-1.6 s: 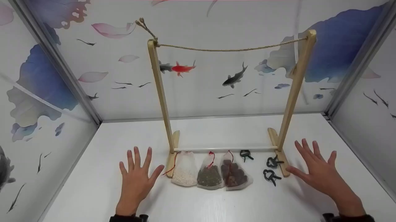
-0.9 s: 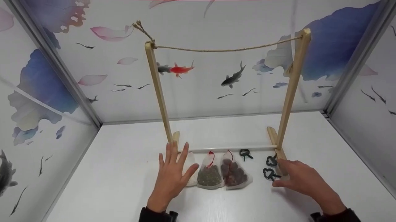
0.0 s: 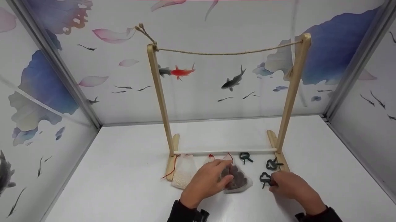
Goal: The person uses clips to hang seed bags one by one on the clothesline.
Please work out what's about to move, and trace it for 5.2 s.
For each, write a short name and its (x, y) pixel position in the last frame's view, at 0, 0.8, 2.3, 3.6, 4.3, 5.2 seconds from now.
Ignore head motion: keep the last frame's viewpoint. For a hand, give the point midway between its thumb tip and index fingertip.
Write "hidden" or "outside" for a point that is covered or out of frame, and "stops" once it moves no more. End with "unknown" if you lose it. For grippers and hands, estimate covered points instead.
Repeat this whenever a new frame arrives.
dark green clip: (266, 179) (245, 177) (245, 168) (245, 166) (249, 163) (254, 158)
left hand: (235, 169) (249, 174) (248, 170) (248, 169) (239, 161) (231, 162)
right hand: (274, 188) (257, 176) (252, 168) (252, 166) (256, 164) (262, 160)

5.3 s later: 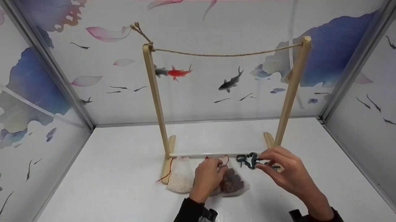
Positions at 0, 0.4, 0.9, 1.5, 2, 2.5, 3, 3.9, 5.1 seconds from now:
mesh bag of large brown seeds: (233, 181) (231, 180) (233, 180) (232, 182) (233, 182) (234, 182) (235, 182) (243, 184) (250, 190)
left hand: (227, 166) (225, 168) (225, 172) (225, 176) (225, 174) (225, 172) (226, 173) (229, 179) (241, 184)

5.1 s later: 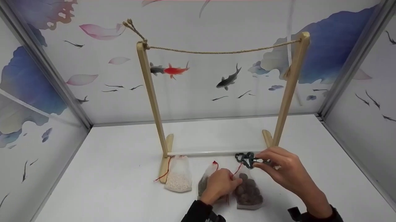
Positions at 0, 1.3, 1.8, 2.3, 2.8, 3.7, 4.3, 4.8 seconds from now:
mesh bag of large brown seeds: (248, 189) (238, 168) (250, 123) (257, 90) (262, 75) (263, 75) (262, 76) (265, 87)
dark green clip: (249, 160) (269, 146) (277, 110) (283, 74) (282, 51) (279, 53) (277, 52) (276, 57)
left hand: (240, 182) (240, 159) (251, 114) (257, 79) (261, 64) (261, 61) (260, 63) (261, 73)
right hand: (257, 163) (279, 152) (288, 113) (295, 80) (293, 56) (290, 51) (285, 55) (281, 67)

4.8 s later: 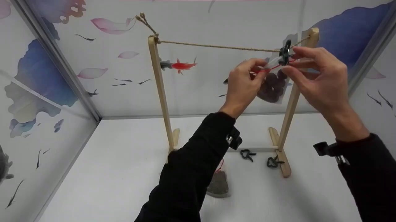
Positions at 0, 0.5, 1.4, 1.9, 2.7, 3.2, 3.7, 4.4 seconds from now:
dark green clip: (273, 162) (273, 162) (273, 162) (273, 162) (273, 166) (268, 169) (256, 176) (252, 177)
left hand: (270, 69) (261, 89) (249, 160) (248, 167) unknown
right hand: (291, 63) (281, 100) (272, 160) (275, 166) (274, 169) (269, 174) (257, 179) (254, 180)

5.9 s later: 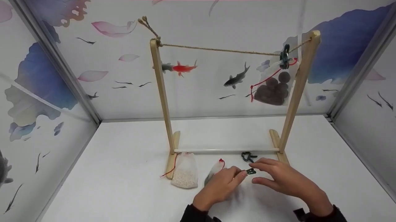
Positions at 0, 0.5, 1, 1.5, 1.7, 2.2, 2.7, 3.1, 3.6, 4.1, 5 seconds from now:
mesh bag of green seeds: (212, 175) (212, 175) (212, 175) (212, 175) (212, 175) (212, 175) (212, 175) (212, 175) (212, 175) (217, 186) (215, 186)
dark green clip: (250, 171) (247, 170) (245, 168) (245, 169) (246, 170) (252, 161) (253, 159) (252, 158) (251, 159) stops
left hand: (247, 175) (247, 171) (246, 169) (247, 171) (247, 171) (237, 160) (222, 168) (222, 172) (222, 175) (220, 176) (217, 172)
right hand: (253, 174) (255, 172) (254, 170) (254, 172) (255, 173) (260, 167) stops

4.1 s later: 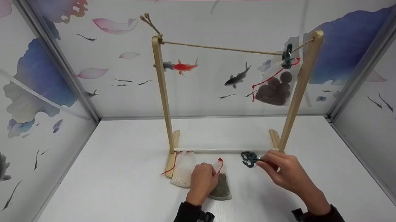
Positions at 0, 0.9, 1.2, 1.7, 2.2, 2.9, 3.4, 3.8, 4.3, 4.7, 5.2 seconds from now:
mesh bag of green seeds: (221, 184) (219, 184) (219, 185) (219, 185) (220, 184) (225, 157) (231, 129) (231, 111) (234, 101) (236, 84) (241, 79)
dark green clip: (251, 160) (251, 160) (250, 161) (250, 160) (251, 160) (255, 155) (257, 125) (262, 97) (257, 88) (256, 66) (255, 59)
left hand: (220, 175) (216, 172) (217, 173) (218, 173) (219, 171) (224, 152) (230, 120) (232, 102) (234, 89) (236, 72) (240, 66)
right hand: (261, 166) (260, 167) (259, 166) (259, 166) (260, 166) (264, 161) (267, 132) (273, 107) (266, 95) (268, 75) (264, 67)

